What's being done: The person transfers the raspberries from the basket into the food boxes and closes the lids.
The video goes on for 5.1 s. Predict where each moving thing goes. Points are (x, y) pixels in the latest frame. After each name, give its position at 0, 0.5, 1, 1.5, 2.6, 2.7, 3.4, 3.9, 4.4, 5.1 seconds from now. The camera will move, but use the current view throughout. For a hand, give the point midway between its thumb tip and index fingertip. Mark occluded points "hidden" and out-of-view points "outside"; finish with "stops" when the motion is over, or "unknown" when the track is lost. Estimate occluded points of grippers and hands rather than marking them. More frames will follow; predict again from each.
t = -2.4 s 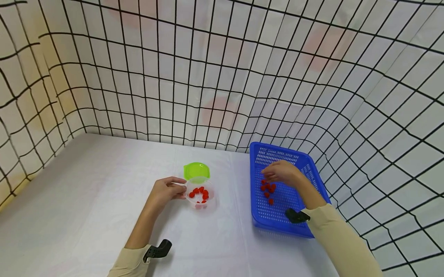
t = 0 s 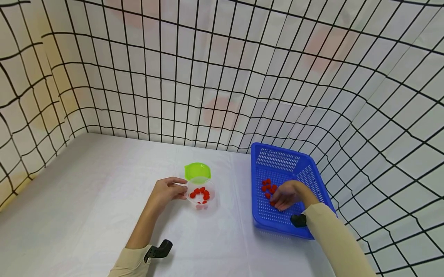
red raspberry: (273, 203) (273, 196) (265, 177) (246, 166) (204, 191) (202, 193) (199, 195) (197, 192) stops
right hand: (274, 201) (275, 192) (267, 174) (248, 165) (206, 188) (204, 190) (201, 192) (202, 192) (202, 191) (227, 174)

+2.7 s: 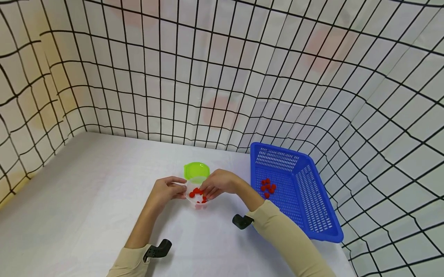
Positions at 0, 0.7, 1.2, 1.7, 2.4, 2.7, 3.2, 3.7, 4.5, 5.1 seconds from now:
right hand: (204, 189) (201, 192) (201, 192) (202, 190) (226, 174) (242, 170) (263, 170) (276, 176) (281, 182) (279, 184)

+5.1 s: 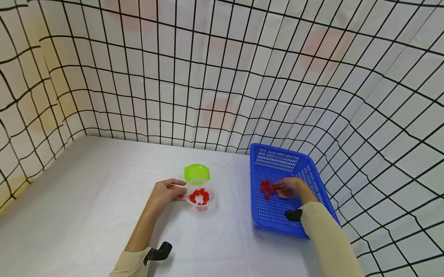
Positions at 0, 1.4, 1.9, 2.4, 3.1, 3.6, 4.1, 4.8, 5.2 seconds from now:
red raspberry: (274, 188) (275, 187) (275, 179) (268, 170) (247, 164) (225, 174) (211, 184) (198, 195) (197, 196)
right hand: (279, 185) (279, 186) (278, 175) (272, 167) (251, 162) (228, 172) (213, 182) (202, 193) (202, 194)

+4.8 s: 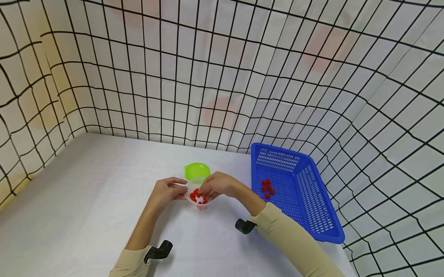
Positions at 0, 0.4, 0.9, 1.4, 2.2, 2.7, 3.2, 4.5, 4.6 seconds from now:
right hand: (202, 192) (203, 193) (202, 194) (204, 190) (240, 169) (263, 172) (276, 180) (277, 190) (276, 190)

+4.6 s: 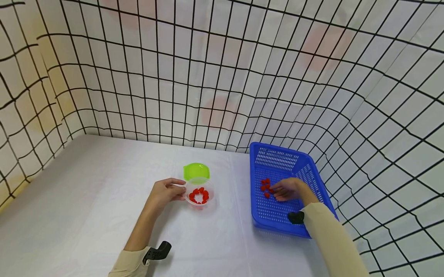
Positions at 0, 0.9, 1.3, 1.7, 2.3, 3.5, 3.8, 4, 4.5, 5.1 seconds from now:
red raspberry: (271, 191) (272, 192) (267, 182) (259, 170) (232, 169) (204, 188) (205, 188) (205, 188) (199, 198) (199, 198)
right hand: (274, 189) (275, 189) (271, 179) (261, 170) (235, 168) (209, 186) stops

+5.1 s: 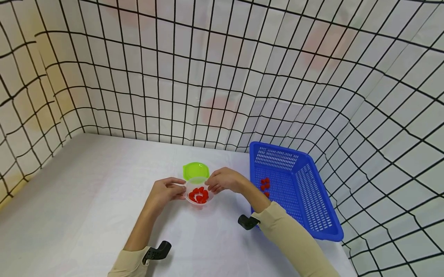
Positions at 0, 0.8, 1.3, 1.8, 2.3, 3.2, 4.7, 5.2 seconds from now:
red raspberry: (266, 194) (266, 194) (266, 194) (266, 194) (266, 194) (267, 194) (243, 170) (218, 175)
right hand: (209, 184) (242, 168) (261, 173) (271, 184) (273, 188) (269, 194) (247, 170) (221, 174)

